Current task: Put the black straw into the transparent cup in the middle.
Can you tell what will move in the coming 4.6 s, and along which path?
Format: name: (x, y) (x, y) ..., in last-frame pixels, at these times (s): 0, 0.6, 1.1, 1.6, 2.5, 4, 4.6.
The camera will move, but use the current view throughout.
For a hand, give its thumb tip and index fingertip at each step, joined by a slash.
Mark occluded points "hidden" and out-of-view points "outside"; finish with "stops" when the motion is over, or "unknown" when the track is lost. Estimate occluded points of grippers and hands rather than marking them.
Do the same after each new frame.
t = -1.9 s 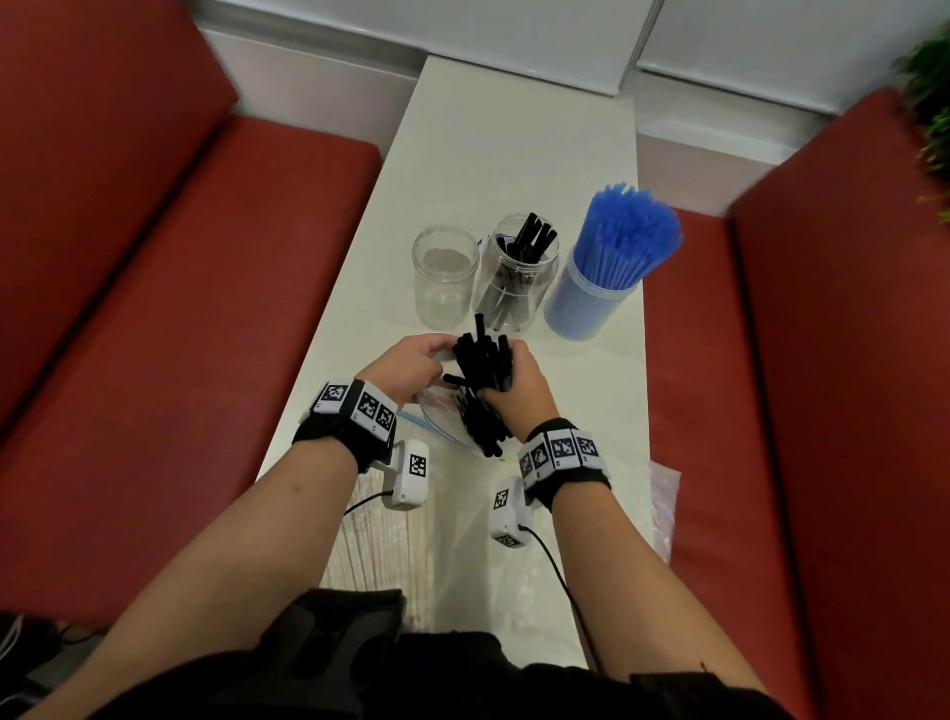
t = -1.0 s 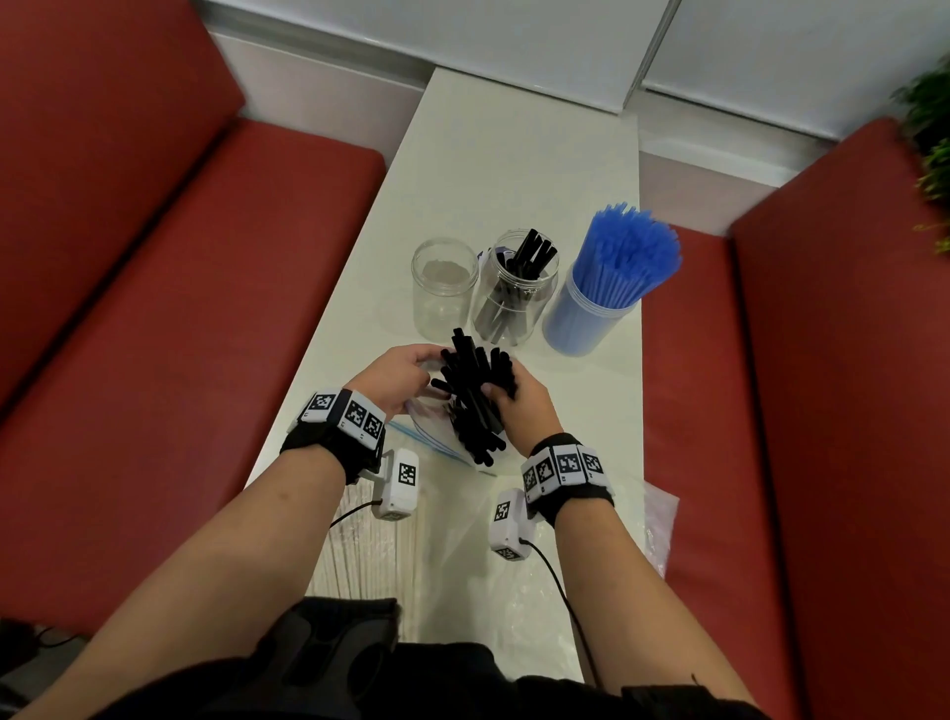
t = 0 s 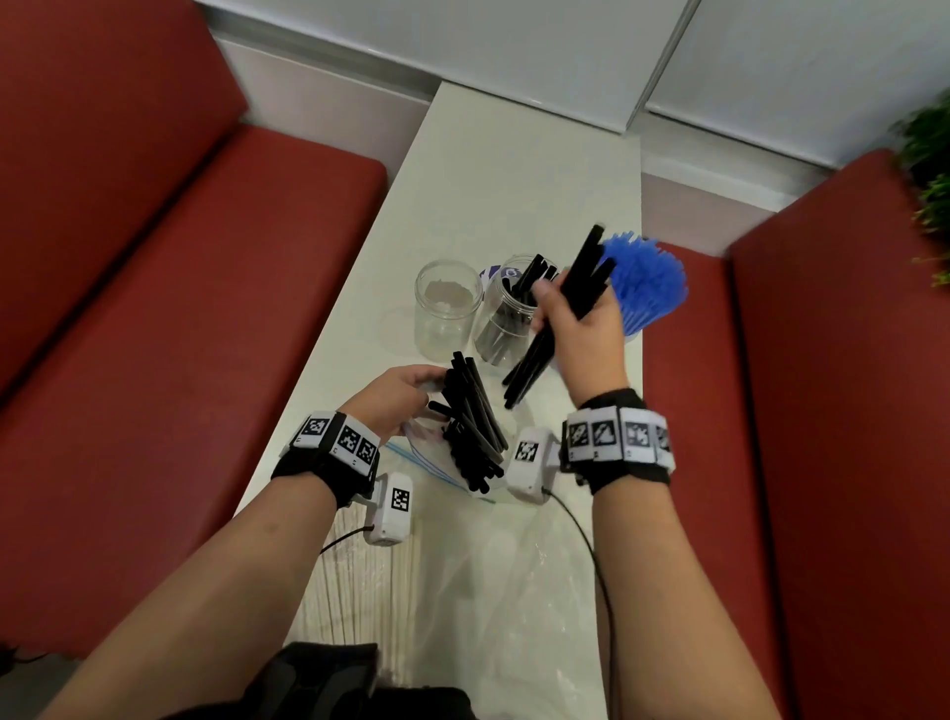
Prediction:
bunch of black straws: (558, 315) (569, 222) (579, 241) hidden hidden hidden hidden
bunch of black straws: hidden hidden hidden hidden hidden (504, 402) (588, 214)
clear plastic container: (457, 439) (459, 442) (457, 442) (461, 446) (466, 445) (449, 460) (460, 450)
left hand: (416, 411)/(459, 383) (413, 409)/(455, 379) (411, 408)/(456, 376) (419, 412)/(458, 383) (433, 415)/(466, 391) (405, 431)/(448, 394) (407, 425)/(448, 390)
right hand: (541, 286)/(553, 290) (542, 188)/(562, 198) (572, 207)/(587, 218) (519, 237)/(518, 222) (486, 496)/(482, 402) (469, 403)/(482, 409) (562, 167)/(577, 202)

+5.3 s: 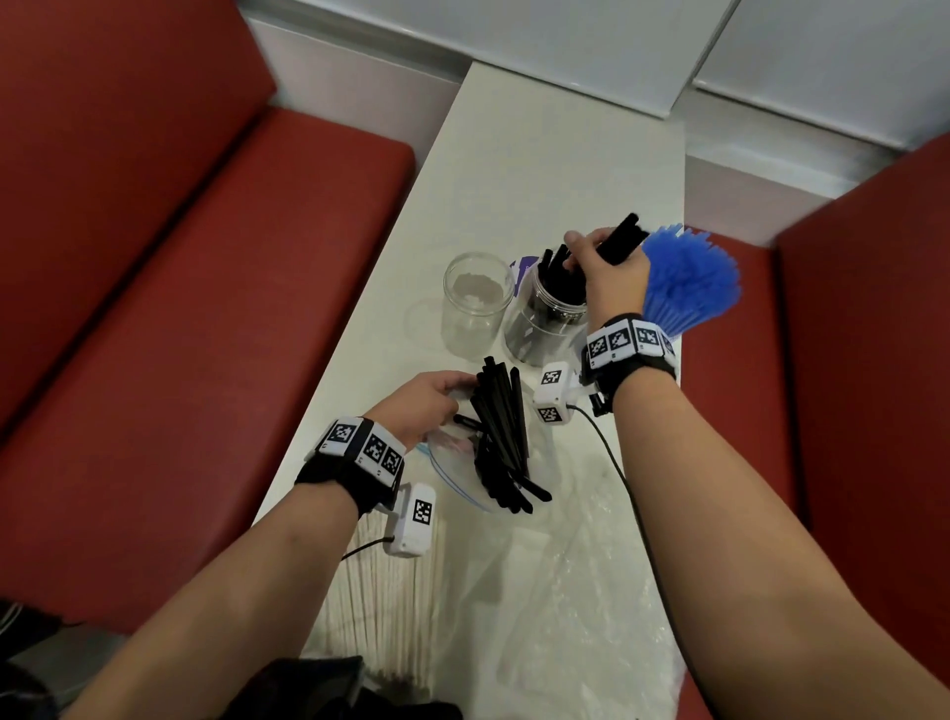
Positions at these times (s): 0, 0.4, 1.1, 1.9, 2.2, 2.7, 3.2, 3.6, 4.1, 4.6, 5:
bunch of black straws: hidden hidden hidden hidden hidden hidden (548, 411) (701, 186) (641, 224) (623, 239) hidden
left hand: (438, 424)/(481, 388) (441, 427)/(481, 391) (452, 410)/(475, 385) (448, 439)/(488, 395) (451, 428)/(483, 384) (450, 423)/(479, 396) (450, 420)/(482, 387) (450, 419)/(489, 386) (450, 411)/(486, 376) stops
right hand: (569, 237)/(583, 248) (539, 272)/(560, 241) (557, 471)/(534, 412) (486, 437)/(515, 390) (492, 416)/(499, 381) (492, 436)/(497, 420) (521, 390)/(525, 404) (689, 135)/(715, 134) (629, 188)/(647, 183) (595, 224)/(608, 217) (586, 229)/(582, 210)

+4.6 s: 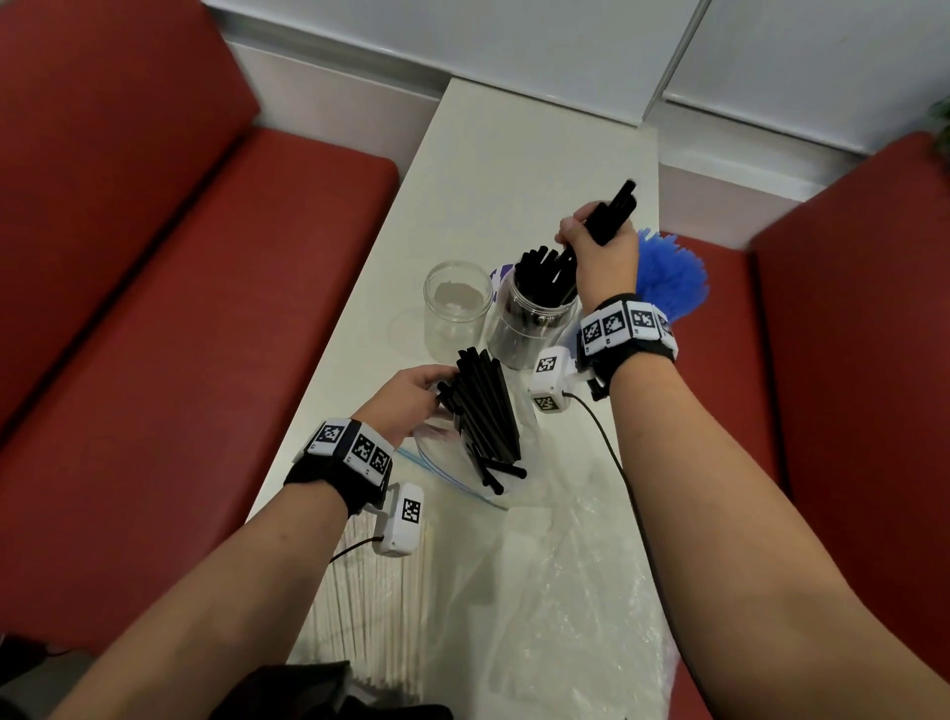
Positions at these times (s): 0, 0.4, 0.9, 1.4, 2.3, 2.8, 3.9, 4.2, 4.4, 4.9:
bunch of black straws: hidden hidden hidden hidden hidden hidden (482, 391) (489, 387) (503, 377) (655, 200)
clear plastic container: (475, 436) (477, 438) (473, 441) (473, 431) (484, 446) (478, 451) (468, 430) (464, 430) (467, 429) (479, 416)
left hand: (431, 414)/(471, 379) (432, 414)/(468, 377) (426, 418)/(464, 386) (423, 423)/(451, 379) (468, 406)/(480, 393) (451, 409)/(469, 389) (436, 392)/(458, 367) (431, 394)/(451, 365) (434, 396)/(453, 368) (440, 387)/(459, 365)
right hand: (564, 230)/(575, 223) (555, 235)/(550, 217) (545, 318)/(517, 305) (485, 480)/(498, 408) (463, 398)/(489, 359) (466, 426)/(502, 389) (456, 394)/(467, 382) (468, 389)/(473, 372) (486, 381)/(490, 370) (630, 171)/(651, 173)

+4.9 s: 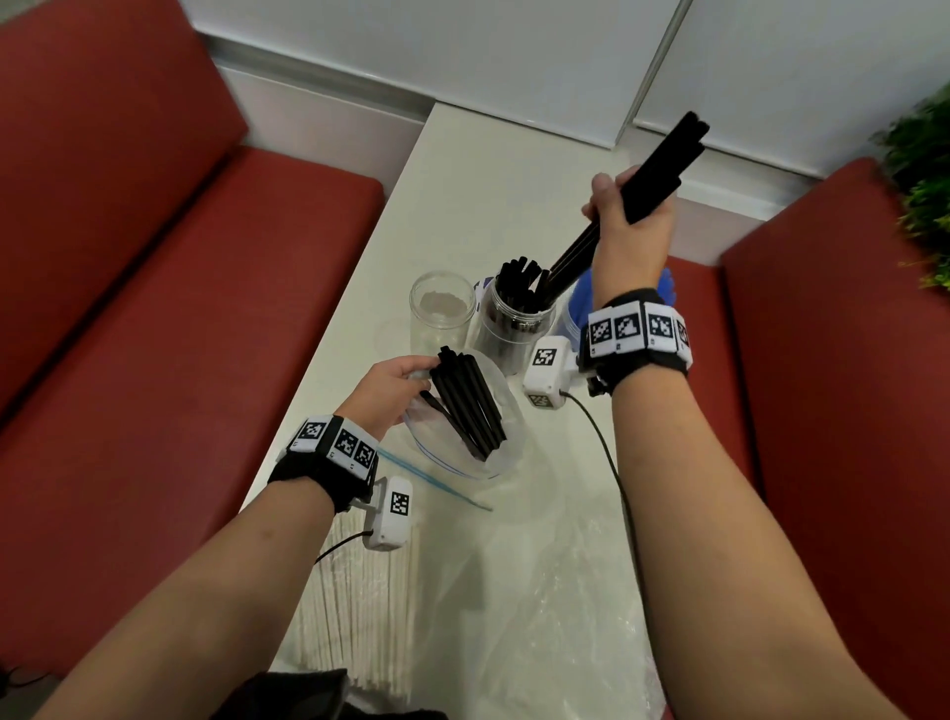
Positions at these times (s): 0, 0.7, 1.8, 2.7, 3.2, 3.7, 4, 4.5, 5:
bunch of black straws: (620, 211) (559, 250) hidden hidden hidden hidden hidden hidden hidden
bunch of black straws: hidden hidden hidden (479, 420) (492, 391) (508, 371) (560, 286) (574, 200) (573, 228)
clear plastic container: (463, 416) (463, 409) (466, 411) (473, 437) (461, 417) (464, 413) stops
left hand: (426, 388)/(444, 367) (425, 379)/(444, 356) (433, 380)/(446, 361) (436, 410)/(467, 388) (423, 386)/(449, 368) stops
right hand: (597, 185)/(616, 187) (533, 237)/(548, 227) (516, 282)/(517, 246) (468, 441)/(482, 398) (474, 399)/(477, 379) (489, 363)/(493, 356) (536, 273)/(545, 267) (547, 200)/(553, 187) (539, 227)/(549, 224)

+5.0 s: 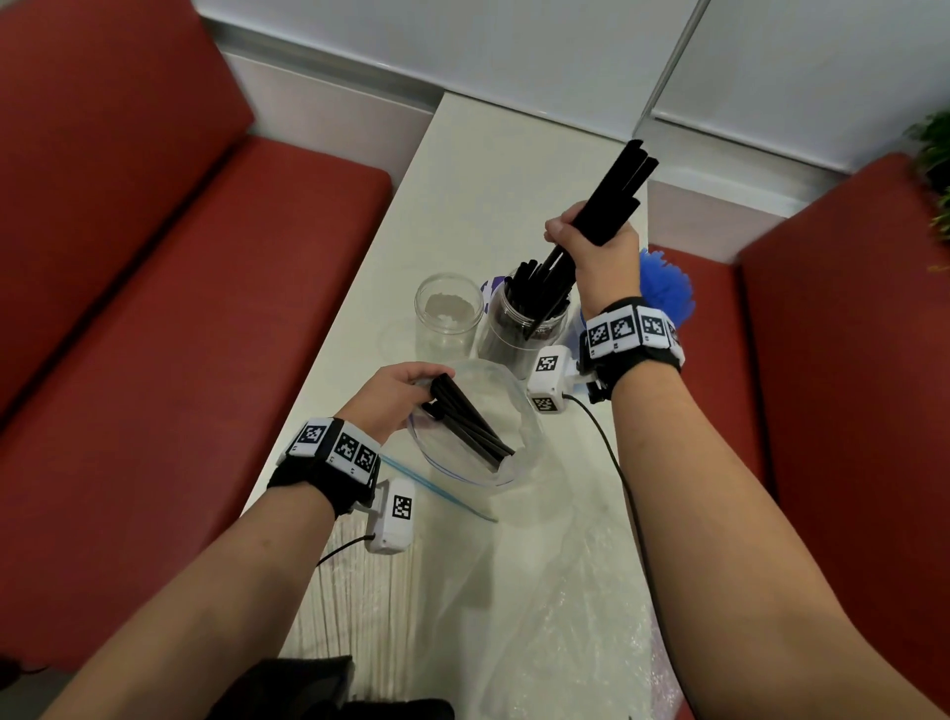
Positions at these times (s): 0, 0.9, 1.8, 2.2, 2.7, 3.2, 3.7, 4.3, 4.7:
bunch of black straws: (588, 235) (619, 186) (561, 248) (570, 238) (590, 223) (579, 230) (569, 273) hidden hidden
right hand: (552, 233)/(562, 229) (587, 177)/(599, 179) (534, 254)/(550, 242) (543, 272)/(539, 262) (546, 261)/(542, 259) (531, 273)/(532, 279) (532, 263)/(545, 238) (518, 289)/(528, 264) (475, 404)/(467, 378)

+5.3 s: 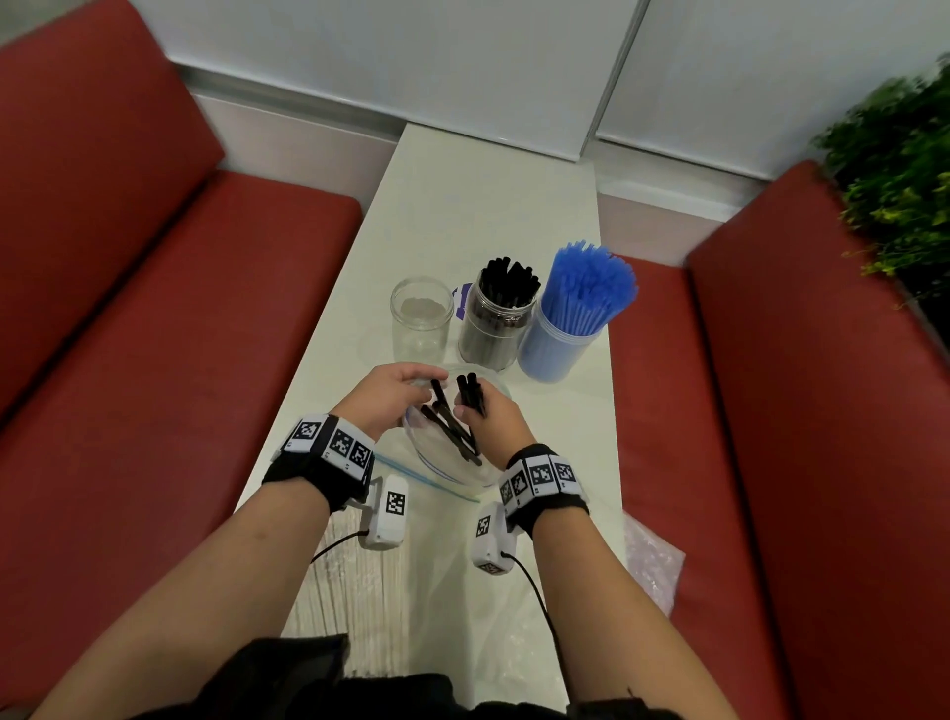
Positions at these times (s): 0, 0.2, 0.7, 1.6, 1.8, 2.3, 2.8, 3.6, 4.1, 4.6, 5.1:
bunch of black straws: (472, 401) (476, 412) (531, 250) (555, 218) (559, 221) (543, 231) (544, 220) (548, 263) (553, 220) (555, 235) hidden
left hand: (424, 399)/(448, 379) (420, 404)/(444, 385) (417, 396)/(436, 380) (408, 393)/(428, 378) (408, 395)/(427, 380) stops
right hand: (459, 409)/(459, 403) (461, 409)/(463, 399) (522, 232)/(529, 224) (550, 195)/(557, 187) (556, 198)/(564, 189) (536, 220)/(536, 211) (539, 209)/(538, 198) (539, 237)/(540, 227) (552, 197)/(554, 183) (544, 218)/(546, 208) (504, 224)/(504, 213)

